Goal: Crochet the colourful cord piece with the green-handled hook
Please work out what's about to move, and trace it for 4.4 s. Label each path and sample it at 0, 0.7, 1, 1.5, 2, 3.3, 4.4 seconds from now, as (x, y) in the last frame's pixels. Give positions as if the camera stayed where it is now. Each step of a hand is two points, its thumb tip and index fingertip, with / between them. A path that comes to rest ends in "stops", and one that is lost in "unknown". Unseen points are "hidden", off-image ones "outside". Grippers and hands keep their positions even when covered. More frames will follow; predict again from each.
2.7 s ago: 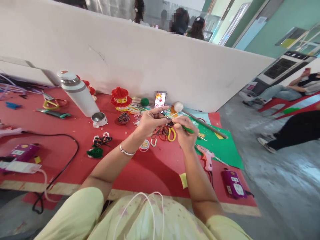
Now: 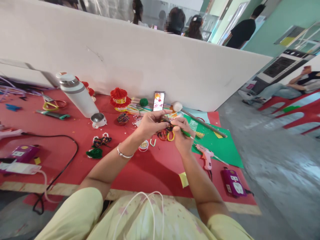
green-handled crochet hook: (186, 133) (186, 132) (190, 134) (190, 137) (186, 134) (186, 139) (198, 134)
colourful crocheted cord piece: (165, 125) (160, 129) (158, 129) (160, 129) (165, 126) (160, 130) (160, 130)
right hand: (174, 127)/(171, 123) (173, 130)/(172, 123) (175, 133)/(175, 125) (174, 136)/(173, 129) (177, 126)/(175, 123) (170, 135)/(171, 127) (184, 129)/(180, 127)

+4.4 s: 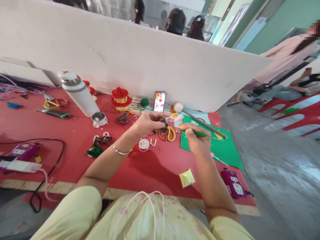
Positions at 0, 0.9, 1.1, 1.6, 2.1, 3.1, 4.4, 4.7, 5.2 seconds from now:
green-handled crochet hook: (198, 134) (181, 138) (185, 127) (193, 116) (181, 136) (186, 130) (194, 124) (179, 137) (192, 126)
colourful crocheted cord piece: (161, 130) (164, 124) (164, 128) (161, 132) (161, 126) (161, 129) (161, 130) (163, 122) (158, 127)
left hand: (167, 126)/(171, 117) (171, 123)/(170, 110) (171, 122)/(170, 112) (169, 127)/(171, 118) (168, 121)/(166, 111) (170, 121)/(170, 117) (168, 125)/(170, 121) (170, 121)/(170, 113) (164, 122)/(168, 117)
right hand: (184, 130)/(181, 128) (171, 126)/(171, 121) (179, 122)/(175, 119) (182, 117)/(178, 121) (167, 128)/(165, 124) (175, 125)/(173, 122) (183, 123)/(177, 123) (167, 128)/(168, 123) (176, 128)/(174, 121)

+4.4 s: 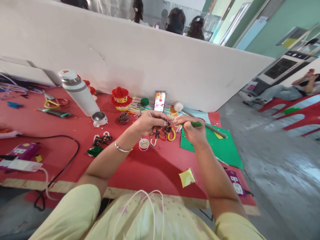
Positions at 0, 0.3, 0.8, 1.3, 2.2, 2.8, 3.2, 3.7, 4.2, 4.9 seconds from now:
green-handled crochet hook: (194, 124) (180, 137) (193, 125) (195, 128) (186, 130) (190, 117) (190, 115) (186, 116) (179, 118) (190, 114)
colourful crocheted cord piece: (162, 130) (164, 122) (158, 127) (159, 130) (164, 122) (161, 130) stops
left hand: (169, 125)/(171, 120) (171, 121)/(170, 113) (165, 122)/(168, 116) (163, 125)/(168, 122) (168, 121)/(168, 111) (168, 127)/(170, 119) (167, 127)/(170, 123) (168, 129)/(172, 122) (168, 126)/(170, 118) (165, 124)/(169, 119)
right hand: (183, 123)/(178, 122) (168, 127)/(168, 122) (176, 127)/(175, 121) (181, 131)/(178, 125) (172, 125)/(171, 121) (180, 116)/(175, 120) (177, 118)/(174, 122) (180, 114)/(177, 121) (176, 108)/(174, 117) (177, 112)/(174, 117)

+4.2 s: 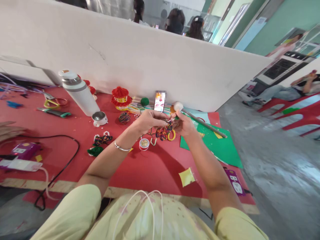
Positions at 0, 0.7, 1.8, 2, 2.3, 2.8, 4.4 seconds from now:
green-handled crochet hook: (179, 118) (190, 114) (182, 136) (186, 129) (184, 121) (187, 129) (182, 140)
left hand: (169, 126)/(170, 118) (165, 124)/(169, 119) (165, 124)/(166, 119) (162, 124)/(164, 120) (166, 128)/(169, 124) (168, 125)/(170, 118) (167, 121)/(169, 117)
right hand: (177, 107)/(174, 117) (177, 112)/(175, 117) (166, 130)/(165, 125) (171, 127)/(169, 125) (180, 117)/(174, 124) (180, 125)/(174, 123) (170, 135)/(170, 127)

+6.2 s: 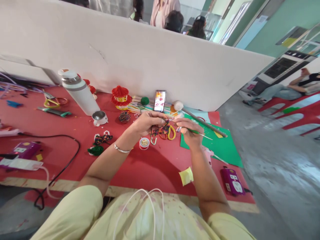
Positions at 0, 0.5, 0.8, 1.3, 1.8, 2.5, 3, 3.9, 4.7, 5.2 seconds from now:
green-handled crochet hook: (194, 132) (196, 128) (187, 134) (190, 122) (194, 120) (188, 137) (190, 123) (180, 139) (190, 140) (195, 134)
colourful crocheted cord piece: (160, 129) (161, 130) (164, 123) (160, 131) (161, 129) (161, 130) (163, 134) (165, 127) (157, 130) (156, 132)
left hand: (167, 123)/(169, 119) (169, 126)/(172, 121) (172, 124)/(173, 117) (169, 126)/(170, 121) (168, 125)/(170, 120) (167, 123)/(168, 120) (168, 127)/(170, 123) (172, 121)/(169, 116) (166, 125)/(166, 121) (164, 130)/(167, 126)
right hand: (180, 131)/(177, 125) (185, 130)/(178, 126) (172, 129)/(171, 125) (183, 121)/(176, 123) (179, 122)/(176, 122) (171, 132)/(170, 126) (186, 122)/(177, 124) (169, 129)/(170, 124) (172, 138)/(173, 130) (181, 135)/(177, 132)

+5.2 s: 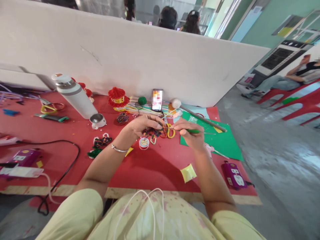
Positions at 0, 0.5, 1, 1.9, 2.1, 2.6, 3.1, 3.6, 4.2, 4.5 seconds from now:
green-handled crochet hook: (193, 131) (181, 137) (187, 134) (193, 129) (191, 142) (193, 134) (188, 144) (192, 130) stops
colourful crocheted cord piece: (154, 132) (161, 122) (156, 129) (156, 131) (154, 131) (156, 131) (152, 133) (154, 133) (157, 131) (157, 132)
left hand: (162, 129)/(164, 125) (168, 123)/(168, 116) (163, 125)/(164, 120) (163, 129)/(165, 125) (160, 129)/(164, 125) (163, 130)/(165, 126) (159, 127)/(163, 126) (162, 129)/(165, 127) (165, 127)/(166, 123) (165, 125)/(166, 121)
right hand: (179, 133)/(175, 130) (169, 128)/(169, 124) (170, 134)/(170, 127) (179, 126)/(174, 125) (172, 139)/(170, 134) (176, 129)/(174, 128) (170, 140)/(168, 135) (181, 125)/(178, 127) (180, 123)/(177, 125) (180, 123)/(177, 124)

